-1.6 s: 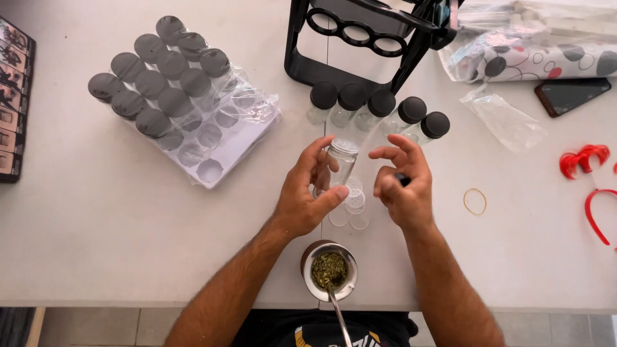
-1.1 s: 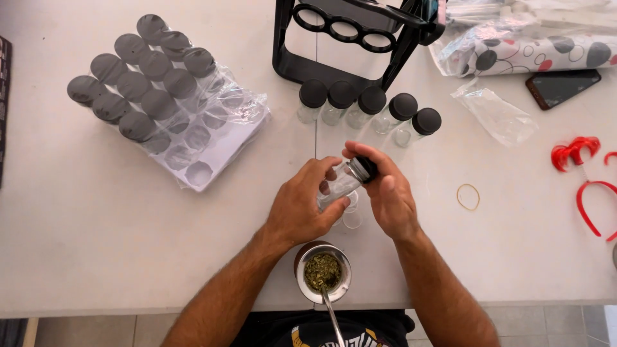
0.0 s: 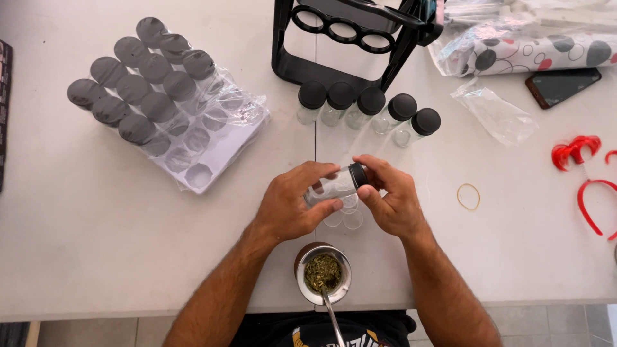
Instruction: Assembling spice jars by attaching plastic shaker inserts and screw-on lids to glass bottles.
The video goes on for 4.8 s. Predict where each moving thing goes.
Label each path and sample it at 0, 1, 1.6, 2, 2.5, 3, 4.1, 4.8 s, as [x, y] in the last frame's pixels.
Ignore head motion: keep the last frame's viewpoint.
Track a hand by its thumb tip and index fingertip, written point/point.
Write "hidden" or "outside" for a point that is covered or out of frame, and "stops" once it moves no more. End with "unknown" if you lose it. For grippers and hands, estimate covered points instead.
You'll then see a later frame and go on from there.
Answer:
clear glass spice jar: [332, 186] [337, 191] [307, 153] [304, 136] [313, 133] stops
black screw-on lid: [359, 176] [367, 185] [320, 136] [313, 121] stops
left hand: [342, 202]/[338, 169] [346, 206]/[345, 175] [324, 161]/[304, 134] [324, 141]/[301, 114] [286, 145]/[267, 123] [256, 124]/[202, 95] [252, 122]/[207, 88] [241, 127]/[202, 93]
right hand: [361, 189]/[358, 157] [361, 193]/[361, 170] [360, 191]/[377, 147] [369, 185]/[389, 144] [367, 183]/[383, 147] [361, 187]/[373, 156] stops

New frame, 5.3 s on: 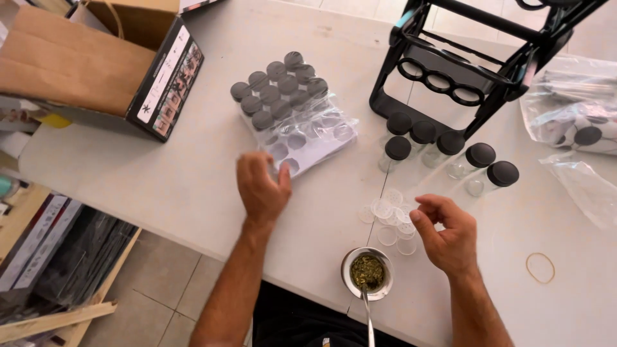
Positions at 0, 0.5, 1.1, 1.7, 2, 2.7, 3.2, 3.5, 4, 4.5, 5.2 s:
white tray of spice jars: [293, 118] [297, 119] [292, 120] [284, 121] [288, 120] [296, 120] [279, 119] stops
torn piece of clear plastic wrap: [326, 120] [326, 120] [326, 120] [306, 123] [312, 111] [344, 119] [323, 142] [326, 148] [326, 146] [322, 140] [320, 146]
black screw-on lid: [262, 120] hidden hidden hidden hidden hidden [245, 103] [247, 103] [251, 107] stops
left hand: [285, 165]/[272, 160] [281, 124]/[271, 105] [280, 125]/[271, 109] [265, 140]/[253, 94] [259, 142]/[244, 94] [274, 142]/[244, 97] [295, 170]/[306, 133] [323, 146]/[318, 145] [334, 138]/[325, 138] [333, 132]/[324, 135] [330, 139]/[323, 142]
right hand: [414, 211]/[418, 198] [335, 192]/[325, 187] [301, 141]/[311, 119] [280, 116]/[285, 121] [294, 106]/[296, 112] [335, 133]/[341, 122] [312, 177]/[319, 155] [312, 165]/[325, 156] [321, 158]/[330, 169] [321, 155]/[330, 168] [324, 154]/[334, 166]

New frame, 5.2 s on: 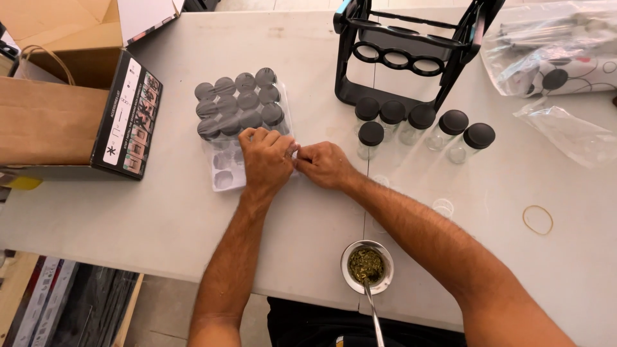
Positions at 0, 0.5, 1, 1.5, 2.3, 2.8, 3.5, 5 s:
torn piece of clear plastic wrap: [292, 149] [292, 144] [273, 119] [264, 131] [240, 115] [169, 104] hidden [175, 129]
clear glass spice jar: [216, 143] [216, 143] [216, 143] [216, 143] [216, 143] [216, 143] [222, 143] [340, 182]
black screw-on lid: [207, 128] [207, 128] [207, 128] [207, 128] [207, 128] [207, 128] [216, 129] [359, 175]
left hand: [297, 142]/[290, 147] [296, 135]/[291, 140] [279, 115]/[271, 106] [267, 131]/[262, 127] [236, 119]/[237, 105] [154, 75]/[144, 64] [222, 146]/[210, 127] [348, 183]/[341, 168]
right hand: [294, 158]/[307, 168] [293, 159]/[309, 168] [292, 167]/[308, 166] [298, 152]/[306, 161] [297, 151]/[306, 162] [295, 150]/[307, 163] [299, 152]/[304, 157] [343, 176]/[345, 162]

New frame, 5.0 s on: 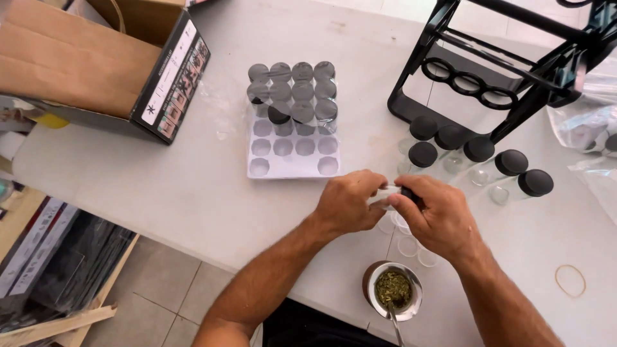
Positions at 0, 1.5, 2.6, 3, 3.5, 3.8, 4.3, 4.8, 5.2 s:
clear glass spice jar: [382, 198] [384, 189] [391, 192] [391, 193] [396, 215] [396, 207] stops
black screw-on lid: [411, 197] hidden [415, 204] [415, 206] [420, 202] [424, 199] [424, 196] [423, 201] [421, 201]
left hand: [389, 200]/[386, 184] [392, 204]/[384, 189] [396, 198]/[404, 195] [400, 200]/[406, 196] [415, 230]/[413, 203] [412, 224]/[407, 202] [405, 215]/[402, 186] [407, 218]/[403, 190] [407, 220]/[403, 191]
right hand: [391, 193]/[394, 178] [409, 221]/[408, 198] [376, 209]/[404, 162] [386, 208]/[402, 167] [391, 225]/[393, 173] [396, 209]/[396, 175] [416, 206]/[416, 172] [417, 218]/[413, 180] [414, 218]/[414, 182]

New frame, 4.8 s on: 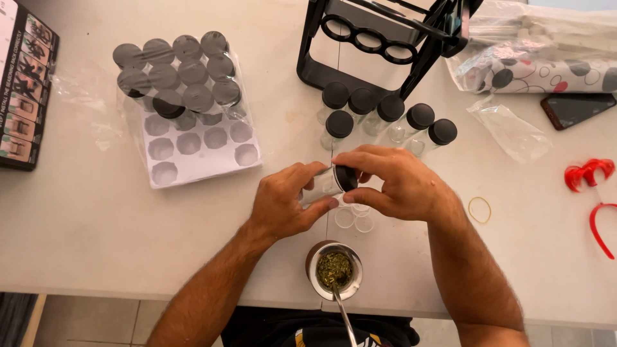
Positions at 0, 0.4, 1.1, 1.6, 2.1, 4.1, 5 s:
clear glass spice jar: [320, 186] [320, 186] [324, 190] [329, 186] [362, 148] [368, 134] [368, 134]
black screw-on lid: [345, 178] [345, 178] [349, 182] [348, 177] [371, 139] [385, 118] [385, 118]
steel thermos with stickers: hidden hidden hidden hidden hidden outside [386, 308]
left hand: [335, 197]/[326, 168] [335, 199]/[326, 169] [339, 205]/[329, 175] [340, 206]/[330, 172] [335, 192]/[333, 168] [348, 180]/[348, 179] [318, 197]/[309, 200]
right hand: [343, 197]/[332, 158] [340, 198]/[335, 159] [343, 208]/[336, 160] [333, 197]/[336, 167] [359, 151]/[375, 127] outside [473, 286]/[489, 293]

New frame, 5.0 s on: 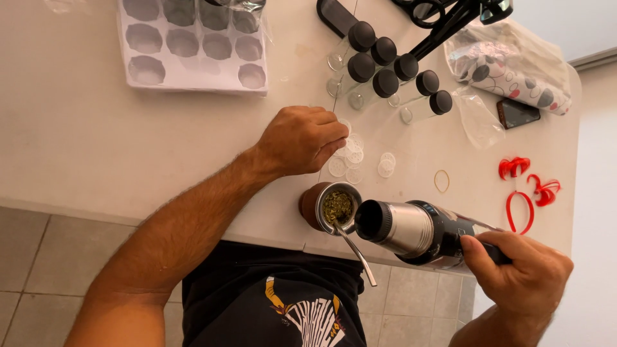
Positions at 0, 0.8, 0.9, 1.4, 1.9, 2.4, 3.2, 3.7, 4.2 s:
steel thermos with stickers: [439, 236] [445, 237] [445, 236] [445, 237] [442, 241] [475, 244] [532, 198] stops
mate cup with metal straw: [333, 207] [333, 207] [333, 207] [333, 207] [333, 207] [333, 207] [333, 207] [341, 206] [374, 217]
left hand: [342, 138]/[333, 139] [343, 140]/[333, 142] [343, 141]/[332, 143] [344, 141]/[333, 143] [344, 140]/[332, 143] [346, 140]/[336, 141] [350, 136]/[346, 138] [354, 132]/[353, 133] [354, 122]/[350, 124]
right hand: [469, 235]/[480, 241] [479, 235]/[490, 240] [479, 235]/[490, 242] [479, 234]/[492, 242] [478, 239]/[482, 243] [550, 264]/[529, 261] unknown

